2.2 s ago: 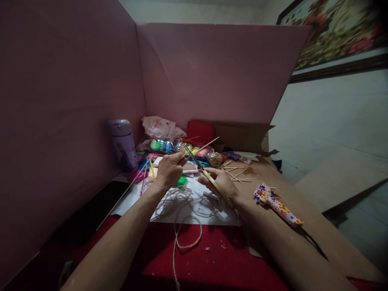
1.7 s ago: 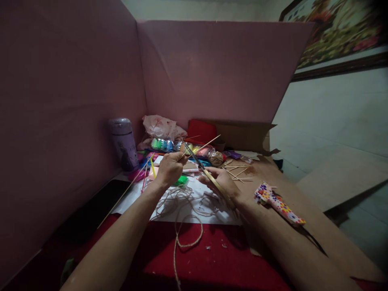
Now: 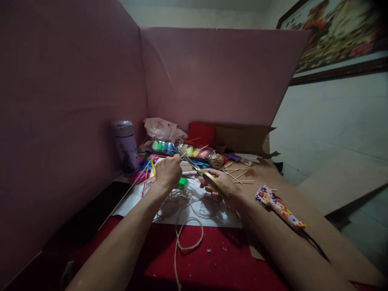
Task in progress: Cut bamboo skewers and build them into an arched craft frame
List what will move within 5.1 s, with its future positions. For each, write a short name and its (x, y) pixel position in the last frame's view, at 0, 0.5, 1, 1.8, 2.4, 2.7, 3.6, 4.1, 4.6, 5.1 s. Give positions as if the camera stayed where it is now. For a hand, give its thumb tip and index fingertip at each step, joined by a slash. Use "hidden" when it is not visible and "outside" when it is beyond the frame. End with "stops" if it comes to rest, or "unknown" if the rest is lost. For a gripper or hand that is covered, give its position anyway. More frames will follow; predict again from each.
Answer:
gold-handled scissors: (205, 174) (199, 176) (191, 184) (196, 187) stops
short bamboo skewer: (189, 158) (174, 151) (194, 149) (199, 167) (200, 170) (200, 172) (188, 162) (174, 158) (192, 163) (185, 157)
cut bamboo skewer piece: hidden hidden hidden hidden hidden hidden (213, 170) (213, 170) (199, 174) (214, 174)
left hand: (177, 160)/(177, 163) (168, 157)/(168, 159) (185, 156)/(182, 164) (198, 169)/(190, 174) (201, 172)/(193, 175) (200, 174)/(190, 177) (196, 166)/(184, 173) (177, 140)/(179, 151) (192, 152)/(196, 160) (180, 148)/(191, 157)
right hand: (198, 178)/(197, 174) (196, 181)/(196, 176) (195, 188)/(192, 183) (208, 171)/(206, 166) (204, 173)/(203, 172) (203, 176)/(203, 179) (216, 172)/(211, 174) (210, 171)/(207, 173) (195, 180)/(194, 186) (218, 179)/(218, 184)

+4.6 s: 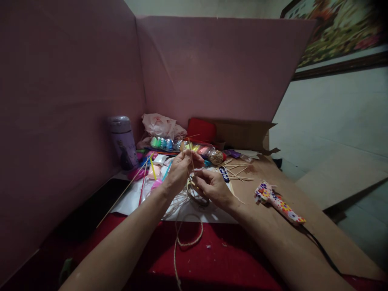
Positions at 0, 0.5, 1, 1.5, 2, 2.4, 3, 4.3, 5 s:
short bamboo skewer: (192, 159) (184, 153) (195, 158) (191, 159) (206, 151) (199, 159) (197, 162) stops
long bamboo skewer: (122, 194) (122, 194) (122, 194) (143, 163) (185, 107) (193, 138) (194, 140) stops
cut bamboo skewer piece: (199, 171) (214, 170) hidden hidden hidden hidden hidden hidden hidden
left hand: (191, 148)/(195, 156) (179, 144)/(190, 154) (187, 150)/(193, 152) (151, 162)/(151, 166) (180, 125)/(178, 128) (196, 143)/(193, 145) (199, 159)/(194, 161) (202, 164)/(198, 166) (201, 159)/(202, 163)
right hand: (194, 177)/(193, 182) (218, 176)/(218, 180) (199, 177)/(197, 182) (197, 177)/(195, 183) (203, 171)/(202, 174) (198, 177)/(199, 180) (198, 187)/(196, 187) (197, 185)/(195, 189) (196, 185)/(193, 189)

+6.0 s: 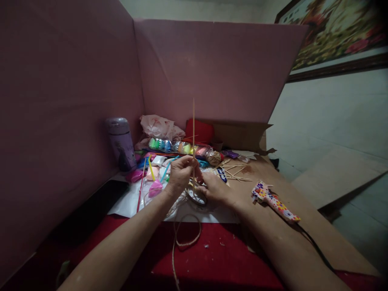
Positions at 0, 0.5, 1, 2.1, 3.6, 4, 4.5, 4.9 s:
gold-handled scissors: (192, 188) (197, 184) (200, 174) (206, 171) (206, 172) stops
short bamboo skewer: (194, 162) (197, 161) (160, 143) hidden hidden hidden hidden hidden
long bamboo skewer: (194, 144) (196, 133) (148, 112) (191, 154) stops
left hand: (200, 160)/(198, 168) (202, 155)/(201, 166) (166, 135)/(166, 143) (188, 159)/(183, 170) (186, 162)/(182, 166) (182, 160)/(178, 168) stops
right hand: (197, 188)/(198, 183) (199, 188)/(198, 177) (199, 182)/(199, 172) (197, 178)/(200, 172) (196, 177)/(204, 176) (195, 178)/(201, 176) stops

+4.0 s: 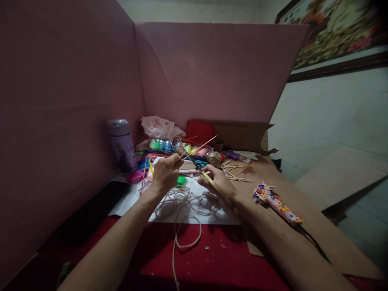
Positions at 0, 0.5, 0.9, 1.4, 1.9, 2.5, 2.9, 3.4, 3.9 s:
gold-handled scissors: (205, 174) (205, 175) (204, 175) (205, 175) (204, 175) (203, 176) (196, 177) (195, 183) (195, 183)
long bamboo skewer: (192, 155) (191, 156) (191, 155) (192, 154) (191, 154) (189, 154) (176, 147) (199, 159) (196, 169)
left hand: (182, 160)/(178, 168) (182, 160)/(179, 169) (181, 161)/(178, 170) (182, 160)/(180, 168) (180, 160)/(180, 169) (178, 160)/(178, 167) (174, 152)/(173, 161) (190, 162)/(183, 171) (194, 169)/(188, 173)
right hand: (195, 179)/(201, 177) (195, 181)/(203, 178) (195, 181)/(201, 177) (195, 180)/(204, 177) (194, 180)/(201, 177) (192, 181)/(200, 178) (197, 185)/(195, 174) (201, 169)/(201, 162) (201, 171)/(199, 167)

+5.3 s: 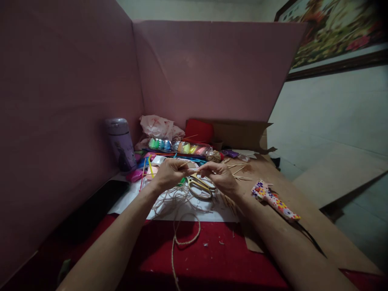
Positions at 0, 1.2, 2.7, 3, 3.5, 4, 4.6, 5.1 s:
gold-handled scissors: (194, 182) (190, 177) (189, 176) (193, 171) hidden hidden (192, 169) (192, 169)
short bamboo skewer: hidden (159, 142) (156, 147) (162, 151) (188, 164) (193, 165) (192, 167) (189, 167)
long bamboo skewer: (187, 163) (159, 145) (158, 148) (163, 153) (188, 165) (194, 166) (193, 168) (189, 168)
left hand: (194, 170)/(183, 177) (156, 142)/(164, 146) (162, 141)/(165, 150) (171, 145)/(172, 155) (193, 161)/(192, 171) (193, 161)/(195, 171) (162, 162)/(167, 161) (144, 182)/(145, 178)
right hand: (202, 170)/(197, 172) (200, 184)/(196, 177) (198, 185)/(194, 171) (200, 180)/(200, 173) (192, 178)/(190, 178) (194, 179)/(194, 187) stops

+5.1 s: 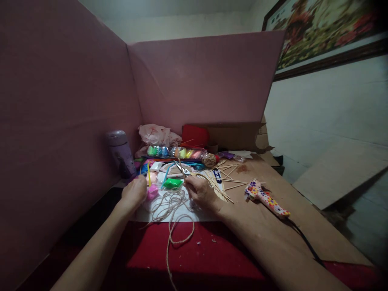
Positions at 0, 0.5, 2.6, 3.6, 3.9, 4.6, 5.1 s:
short bamboo skewer: (182, 171) (185, 171) (193, 165) (196, 164) (207, 161) (195, 161) (196, 166)
long bamboo skewer: (183, 172) (185, 172) (194, 166) (193, 164) (193, 163) (196, 162) (197, 165)
thin red stick: (135, 188) (165, 181) (146, 223) hidden hidden hidden hidden
left hand: (143, 188)/(145, 184) (171, 174)/(171, 171) (203, 183)/(205, 185) (195, 168)/(191, 175) (198, 160)/(194, 166) (196, 161)/(193, 166) (193, 174)/(194, 176)
right hand: (187, 184)/(186, 191) (187, 183)/(187, 190) (190, 181)/(191, 186) (193, 178)/(193, 188) (200, 169)/(199, 178) (195, 181)/(192, 184) (194, 181)/(193, 186)

